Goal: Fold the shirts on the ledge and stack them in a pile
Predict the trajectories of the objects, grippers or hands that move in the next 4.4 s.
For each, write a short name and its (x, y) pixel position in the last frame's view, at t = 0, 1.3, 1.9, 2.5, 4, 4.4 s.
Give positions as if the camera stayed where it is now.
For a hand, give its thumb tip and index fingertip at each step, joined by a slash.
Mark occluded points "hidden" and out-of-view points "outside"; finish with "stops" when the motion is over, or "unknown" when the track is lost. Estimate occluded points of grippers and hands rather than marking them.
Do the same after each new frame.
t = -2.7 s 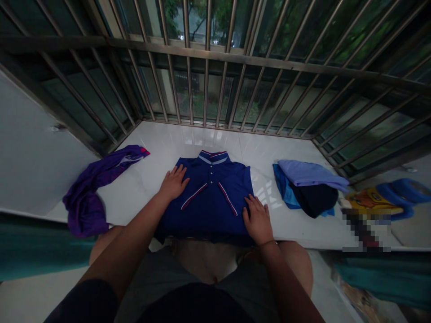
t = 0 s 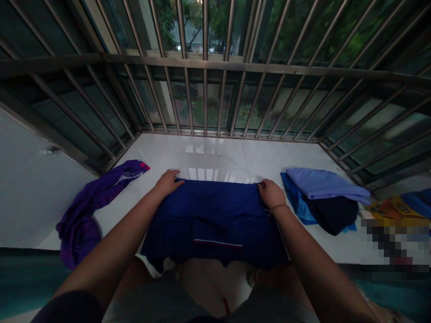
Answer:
blue polo shirt: (215, 220) (220, 192) (220, 200) (220, 233) (222, 225) (219, 226)
left hand: (183, 182)/(180, 175) (182, 215)/(181, 208) (167, 225)/(168, 218) (144, 270)/(153, 263) (184, 239)/(190, 229) (181, 241)/(191, 230)
right hand: (259, 184)/(260, 184) (259, 215)/(260, 204) (274, 230)/(275, 226) (300, 275)/(285, 264) (196, 251)/(192, 251) (187, 265)/(184, 262)

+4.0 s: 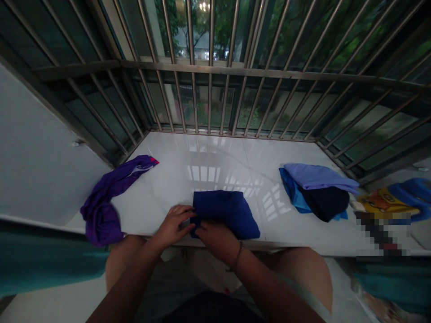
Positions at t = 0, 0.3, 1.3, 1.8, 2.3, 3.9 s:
left hand: (191, 223)/(197, 215) (188, 226)/(197, 216) (183, 207)/(188, 204) (220, 195)/(218, 197) (225, 214)/(225, 201) (240, 212)/(243, 204)
right hand: (202, 234)/(198, 234) (195, 244)/(192, 242) (188, 233)/(185, 225) (183, 235)/(180, 216) (184, 233)/(181, 216) (182, 236)/(179, 218)

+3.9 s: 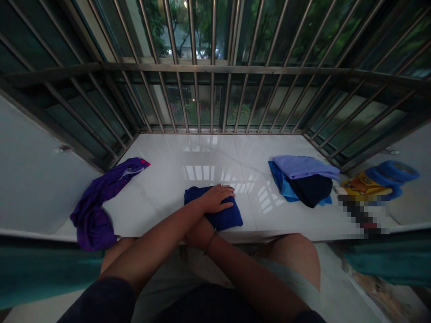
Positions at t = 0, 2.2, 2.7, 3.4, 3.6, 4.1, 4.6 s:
blue polo shirt: (219, 212) (265, 193) stops
left hand: (232, 205)/(234, 197) (177, 184)/(177, 180) (177, 184)/(177, 180) (177, 185)/(177, 180) (176, 184)/(177, 180) (213, 223)/(212, 230) (196, 182)/(194, 188)
right hand: (176, 234)/(171, 216) (275, 186)/(281, 186) (224, 186)/(228, 194) (207, 212)/(209, 201) (207, 213)/(206, 205) (208, 222)/(210, 231) (199, 213)/(199, 199)

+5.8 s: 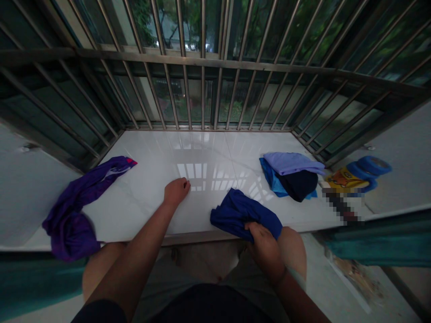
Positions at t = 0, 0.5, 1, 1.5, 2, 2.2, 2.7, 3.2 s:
blue polo shirt: (244, 215) (261, 187) (282, 177) (300, 169) stops
left hand: (188, 182)/(186, 187) (188, 182)/(186, 187) (188, 181)/(187, 186) (182, 182)/(180, 185) (125, 188)/(114, 189) (130, 190)/(120, 190) (128, 195)/(130, 194) (128, 195)/(116, 191)
right hand: (252, 239)/(243, 230) (278, 168)/(268, 171) unknown

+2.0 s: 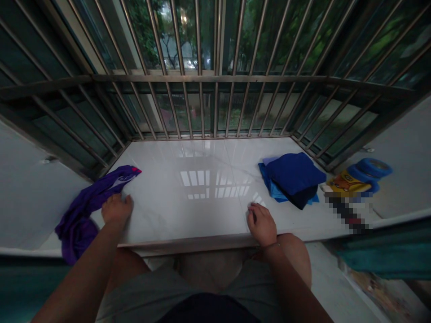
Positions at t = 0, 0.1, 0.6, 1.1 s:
left hand: (130, 195)/(120, 196) (134, 197)/(126, 197) (133, 202)/(135, 201) (133, 202)/(122, 198)
right hand: (252, 212)/(248, 209) (252, 213)/(249, 210) (251, 213)/(248, 211) (285, 200)/(283, 205)

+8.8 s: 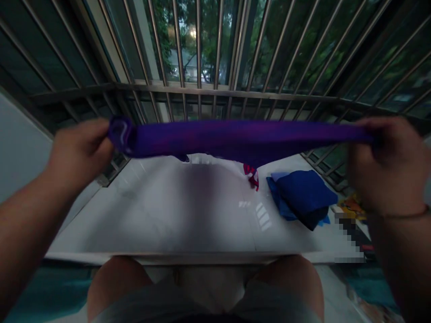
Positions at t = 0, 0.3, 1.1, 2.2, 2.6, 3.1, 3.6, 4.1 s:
purple jersey with pink-striped sleeve: (219, 144) (209, 203) (205, 209) (209, 219) (209, 219) (209, 219) (201, 219) (201, 219)
left hand: (116, 136)/(120, 135) (141, 238)/(150, 235) (196, 235)/(198, 221) (221, 212)/(221, 200) (220, 211)/(220, 200) (220, 211)/(220, 200) (217, 215)/(218, 199) (212, 209)/(214, 203)
right hand: (355, 134)/(350, 124) (288, 242)/(278, 237) (232, 225)/(231, 221) (257, 213)/(257, 209) (259, 214)/(264, 208) (255, 215)/(256, 202) (240, 230)/(239, 218) (243, 231)/(240, 218)

